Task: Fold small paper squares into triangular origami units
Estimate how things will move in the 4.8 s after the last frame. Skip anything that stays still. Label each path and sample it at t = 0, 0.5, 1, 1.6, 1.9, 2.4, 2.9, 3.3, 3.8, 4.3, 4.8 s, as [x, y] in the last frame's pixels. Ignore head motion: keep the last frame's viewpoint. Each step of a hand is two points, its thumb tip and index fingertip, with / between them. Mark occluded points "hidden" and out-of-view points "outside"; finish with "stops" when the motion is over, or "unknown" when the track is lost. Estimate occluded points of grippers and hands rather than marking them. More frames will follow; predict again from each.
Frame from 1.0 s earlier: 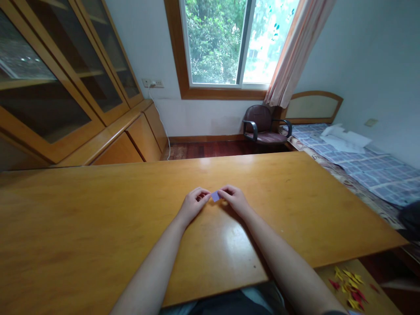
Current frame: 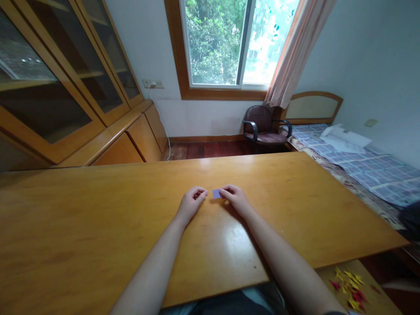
left hand: [207, 193]/[207, 195] [209, 196]/[209, 200] [209, 196]/[208, 201] [209, 195]/[207, 201] [208, 194]/[208, 201] [209, 195]/[210, 202] [214, 199]/[214, 197] [213, 199]/[214, 202] [211, 196]/[210, 202] stops
right hand: [221, 191]/[221, 194] [218, 194]/[218, 196] [215, 201]/[213, 193] [213, 204]/[211, 192] [213, 202]/[212, 194] [215, 197]/[214, 199] [218, 194]/[217, 196] [219, 192]/[218, 195] [219, 193]/[219, 189] [217, 196]/[212, 191] [217, 197]/[212, 191]

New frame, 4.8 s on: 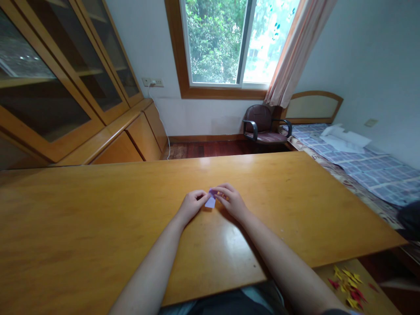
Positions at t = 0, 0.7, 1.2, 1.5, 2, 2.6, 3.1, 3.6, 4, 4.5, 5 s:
small purple origami paper: [211, 199] [214, 200] [215, 200] [214, 202] [211, 193] [206, 197] [207, 195] [209, 193] stops
left hand: [211, 195]/[210, 201] [210, 194]/[211, 200] [211, 196]/[212, 201] [213, 199]/[214, 200] [207, 194]/[209, 198] [207, 193]/[206, 192] [206, 192]/[204, 189] [206, 192]/[204, 184] [204, 196]/[210, 193] [210, 198]/[211, 195] [211, 199]/[209, 198]
right hand: [216, 196]/[212, 191] [218, 194]/[216, 195] [218, 195]/[216, 197] [218, 194]/[217, 196] [218, 195]/[216, 197] [215, 202]/[208, 202] [216, 199]/[211, 198] [216, 196]/[213, 195] [220, 192]/[216, 191] [218, 194]/[216, 195] [218, 193]/[217, 196]

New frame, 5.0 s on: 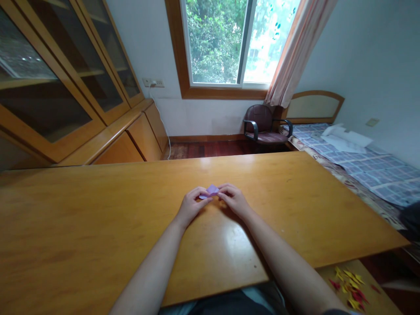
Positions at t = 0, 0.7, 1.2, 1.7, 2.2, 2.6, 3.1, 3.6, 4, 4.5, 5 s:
small purple origami paper: [211, 192] [212, 194] [212, 196] [213, 197] [214, 198] [213, 201] [212, 203] [214, 197] [216, 197] stops
right hand: [219, 194]/[217, 196] [215, 197]/[216, 191] [217, 196]/[217, 195] [217, 196]/[218, 191] [217, 196]/[218, 191] [216, 199]/[217, 193] [216, 199]/[217, 191] [214, 196]/[217, 184] [218, 193]/[221, 184] stops

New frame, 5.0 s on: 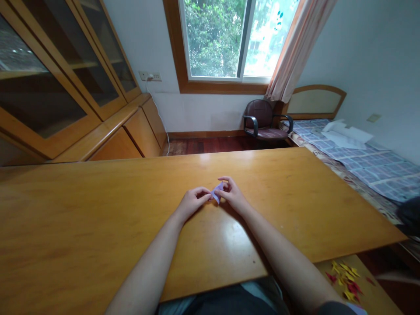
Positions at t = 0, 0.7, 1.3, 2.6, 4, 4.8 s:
right hand: [216, 192]/[219, 181] [214, 192]/[219, 182] [214, 192]/[219, 182] [222, 185]/[227, 177] [214, 191]/[215, 196] [214, 190]/[214, 195]

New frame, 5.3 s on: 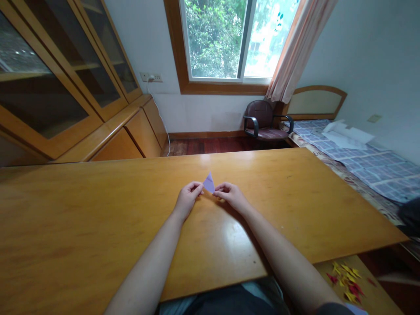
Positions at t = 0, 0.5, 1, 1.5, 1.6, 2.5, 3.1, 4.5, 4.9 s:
small purple origami paper: [209, 184] [206, 181] [218, 195] [218, 195] [218, 195] [217, 195] [214, 196] stops
left hand: [204, 186]/[203, 190] [201, 184]/[201, 186] [213, 194]/[213, 198] [213, 197]/[214, 197] [213, 197]/[214, 197] [212, 194]/[212, 196] [209, 193]/[209, 196] [210, 192]/[213, 189] [210, 192]/[214, 189]
right hand: [214, 194]/[215, 192] [215, 192]/[217, 191] [214, 192]/[217, 195] [217, 190]/[219, 194] [217, 190]/[219, 193] [216, 191]/[217, 194] [219, 187]/[219, 193] [214, 194]/[213, 195] [217, 188]/[217, 193]

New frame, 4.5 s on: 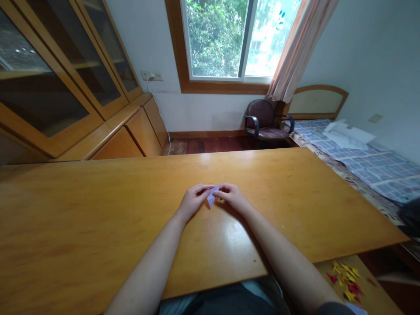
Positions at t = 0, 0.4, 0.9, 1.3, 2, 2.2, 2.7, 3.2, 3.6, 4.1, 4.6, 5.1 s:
small purple origami paper: [212, 196] [213, 195] [214, 195] [211, 193] [213, 198] [213, 201] [209, 195] [199, 187] [205, 190] [212, 186] [211, 184] [215, 187]
left hand: [210, 191]/[214, 188] [211, 191]/[215, 188] [211, 191]/[216, 188] [209, 189]/[212, 185] [211, 190]/[213, 187] [211, 190]/[212, 192] [205, 186]/[204, 189] [193, 179]/[192, 182] [199, 182]/[199, 184] [209, 189]/[209, 191] [208, 188]/[208, 193] [212, 193]/[212, 195]
right hand: [214, 193]/[214, 194] [217, 187]/[217, 192] [221, 184]/[221, 189] [217, 187]/[216, 190] [215, 190]/[215, 194] [212, 194]/[212, 198] [214, 194]/[214, 198] [217, 190]/[217, 195] [215, 190]/[214, 190] [217, 189]/[217, 188] [217, 188]/[217, 187] [215, 191]/[214, 193]

